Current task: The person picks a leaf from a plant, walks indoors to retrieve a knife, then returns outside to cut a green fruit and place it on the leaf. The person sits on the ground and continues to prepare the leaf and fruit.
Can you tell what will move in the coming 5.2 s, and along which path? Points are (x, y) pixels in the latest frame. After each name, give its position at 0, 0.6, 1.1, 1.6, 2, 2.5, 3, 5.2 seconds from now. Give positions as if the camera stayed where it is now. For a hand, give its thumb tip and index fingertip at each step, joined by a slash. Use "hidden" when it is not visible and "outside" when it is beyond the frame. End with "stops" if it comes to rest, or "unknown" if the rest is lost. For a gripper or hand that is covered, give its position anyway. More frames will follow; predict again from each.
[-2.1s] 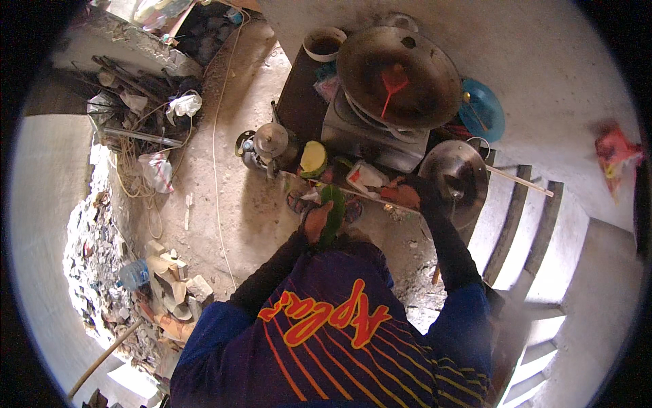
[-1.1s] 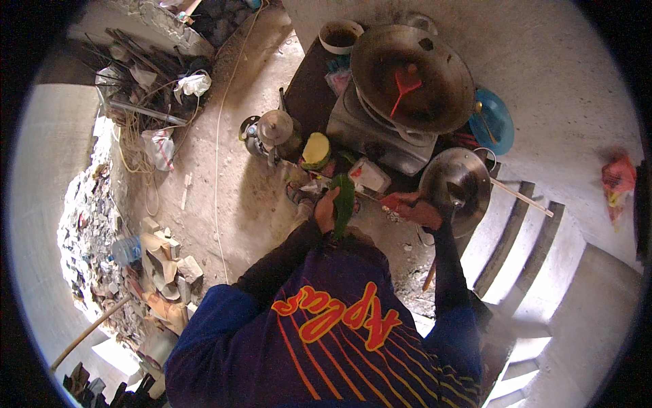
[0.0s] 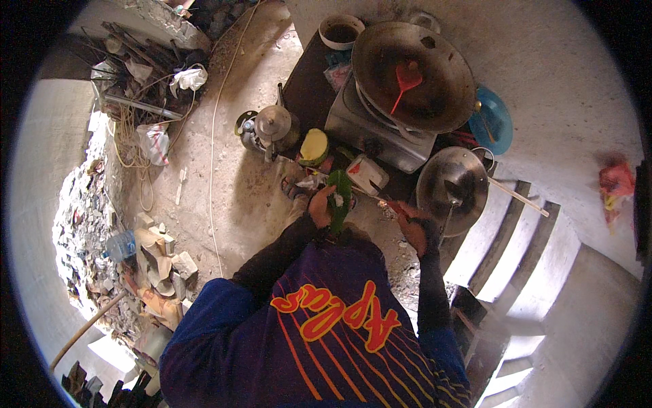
long green leaf: (339, 198) (337, 199) (338, 198) (338, 197) (337, 197) (336, 197) (326, 198) (138, 204)
red-handled knife: (389, 201) (377, 187) (378, 187) (379, 187) (369, 203) (373, 200) (360, 152) hidden
left hand: (333, 185)/(342, 185) (332, 187)/(341, 188) (332, 189)/(339, 188) (328, 185)/(337, 184) (331, 186)/(340, 185) (330, 187)/(337, 184) (323, 202)/(322, 191) (132, 206)/(135, 199)
right hand: (399, 215)/(397, 204) (388, 197)/(381, 192) (381, 191)/(379, 191) (387, 193)/(380, 188) (377, 210)/(369, 199) (382, 212)/(377, 199) (364, 169)/(370, 151) (193, 139)/(194, 142)

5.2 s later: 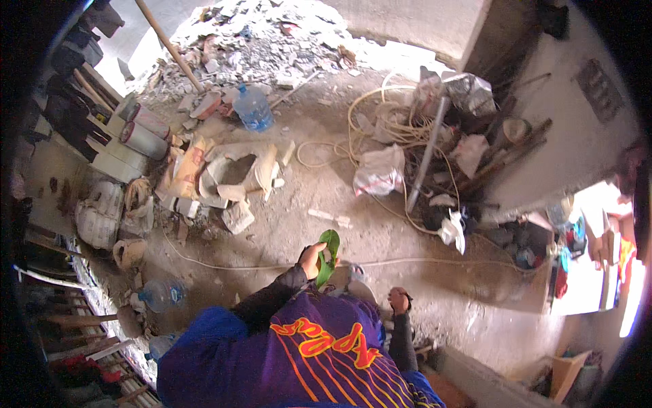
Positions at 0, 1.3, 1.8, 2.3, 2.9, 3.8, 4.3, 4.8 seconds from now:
long green leaf: (327, 257) (328, 48) (371, 22) (433, 29) (497, 53) (564, 102) (591, 136) (604, 157)
left hand: (323, 243)/(333, 247) (329, 44)/(330, 47) (374, 21)/(375, 24) (437, 29)/(437, 32) (500, 54)/(499, 55) (565, 103)/(565, 103) (592, 137)/(591, 138) (605, 158)/(604, 159)
right hand: (395, 288)/(392, 288) (371, 85)/(372, 89) (409, 68)/(407, 70) (418, 81)/(419, 84) (513, 80)/(512, 82) (569, 131)/(569, 132) (578, 152)/(579, 153) (594, 182)/(593, 182)

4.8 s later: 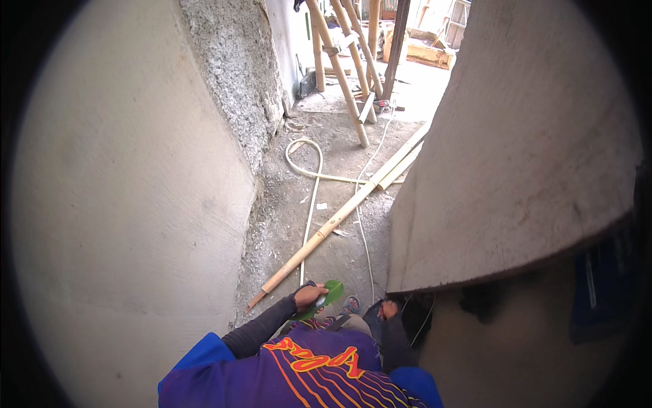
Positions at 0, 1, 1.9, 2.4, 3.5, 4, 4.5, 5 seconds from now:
long green leaf: (323, 298) (379, 106) (454, 87) (494, 102) (588, 172) (595, 192) (592, 199) (595, 189)
left hand: (326, 290)/(329, 293) (382, 103)/(385, 106) (457, 87)/(457, 90) (498, 104)/(498, 107) (594, 170)/(592, 173) (597, 186)/(596, 190) stops
right hand: (380, 303)/(379, 305) (409, 120)/(407, 123) (458, 108)/(455, 111) (503, 106)/(500, 106) (594, 177)/(593, 178) (599, 201)/(598, 204) (594, 212)/(593, 212) (593, 192)/(595, 204)

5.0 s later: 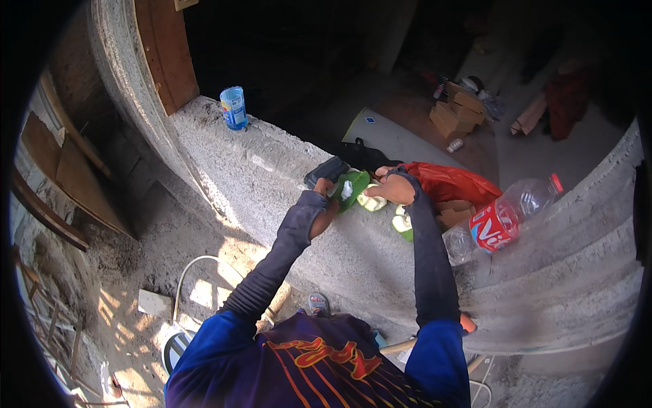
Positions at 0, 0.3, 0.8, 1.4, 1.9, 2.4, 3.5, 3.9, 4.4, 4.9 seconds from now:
long green leaf: (348, 190) (350, 190) (348, 192) (346, 194) (349, 194) (328, 252) (408, 400) (432, 404) (425, 377) (415, 349)
cut green fruit piece: (372, 200) (369, 195) (373, 166) (356, 174) (362, 171) (347, 242) (431, 407) outside (437, 382) (426, 353)
left hand: (334, 201)/(329, 188) (333, 201)/(332, 190) (331, 204)/(330, 194) (331, 208)/(331, 200) (333, 208)/(333, 202) (309, 266)/(308, 255) (395, 401)/(396, 395) (421, 404)/(421, 401) (417, 376)/(415, 374) (407, 347)/(406, 345)
right hand: (366, 193)/(378, 176) (364, 212)/(374, 181) (374, 172)/(375, 168) (357, 176)/(359, 178) (364, 171)/(364, 177) (353, 233)/(351, 234) (419, 407)/(426, 398) outside/(444, 404) (431, 383)/(433, 378) (419, 354)/(424, 350)

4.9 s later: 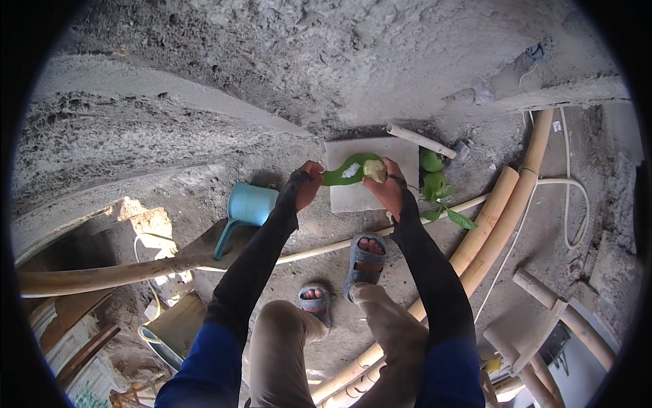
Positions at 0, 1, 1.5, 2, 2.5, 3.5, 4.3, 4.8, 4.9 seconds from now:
long green leaf: (350, 170) (333, 209) (363, 214) (369, 214) (380, 217) (395, 232) (349, 162) (351, 166) (348, 168)
cut green fruit piece: (375, 170) (336, 165) (395, 155) (398, 223) (397, 238) (411, 234) (394, 223) (390, 187) (392, 185)
left hand: (322, 178)/(321, 172) (308, 170)/(326, 161) (344, 206)/(337, 194) (349, 217)/(344, 208) (363, 214)/(360, 214) (375, 239)/(380, 230) (332, 160)/(324, 145) (329, 164)/(329, 153) (327, 165)/(328, 159)
right hand: (367, 179)/(381, 159) (332, 186)/(334, 146) (386, 172)/(397, 150) (393, 239)/(400, 216) (392, 252)/(396, 230) (407, 249)/(412, 227) (391, 240)/(394, 216) (383, 202)/(388, 180) (385, 197)/(392, 176)

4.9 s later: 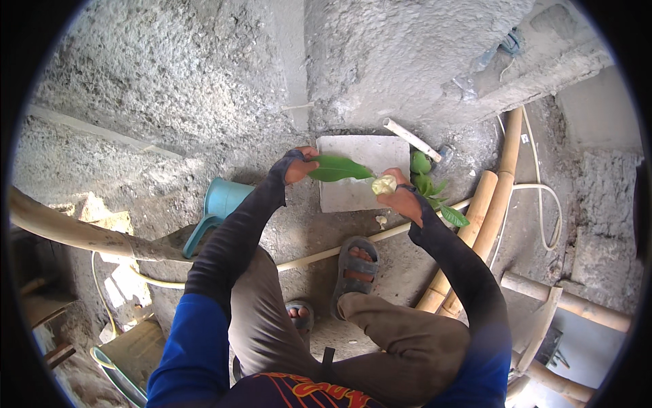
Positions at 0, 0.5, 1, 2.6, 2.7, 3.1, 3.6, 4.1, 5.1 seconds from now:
long green leaf: (338, 168) (322, 170) (321, 188) (363, 202) (363, 202) (363, 200) (365, 202) (366, 200) (362, 197)
cut green fruit piece: (384, 185) (375, 150) (373, 147) (378, 148) stops
left hand: (317, 164)/(318, 159) (302, 164)/(304, 165) (301, 174)/(304, 176) (350, 197)/(342, 197) (350, 197)/(342, 197) (349, 194)/(343, 195) (354, 194)/(350, 197) (355, 194)/(352, 196) (351, 191)/(346, 199)
right hand: (380, 195)/(385, 174) (372, 158)/(379, 137) (373, 159)/(378, 134) (378, 196)/(380, 201) (378, 196)/(380, 200) (378, 191)/(379, 193) (371, 194)/(371, 195) (376, 190)/(374, 192) (375, 188)/(373, 189)

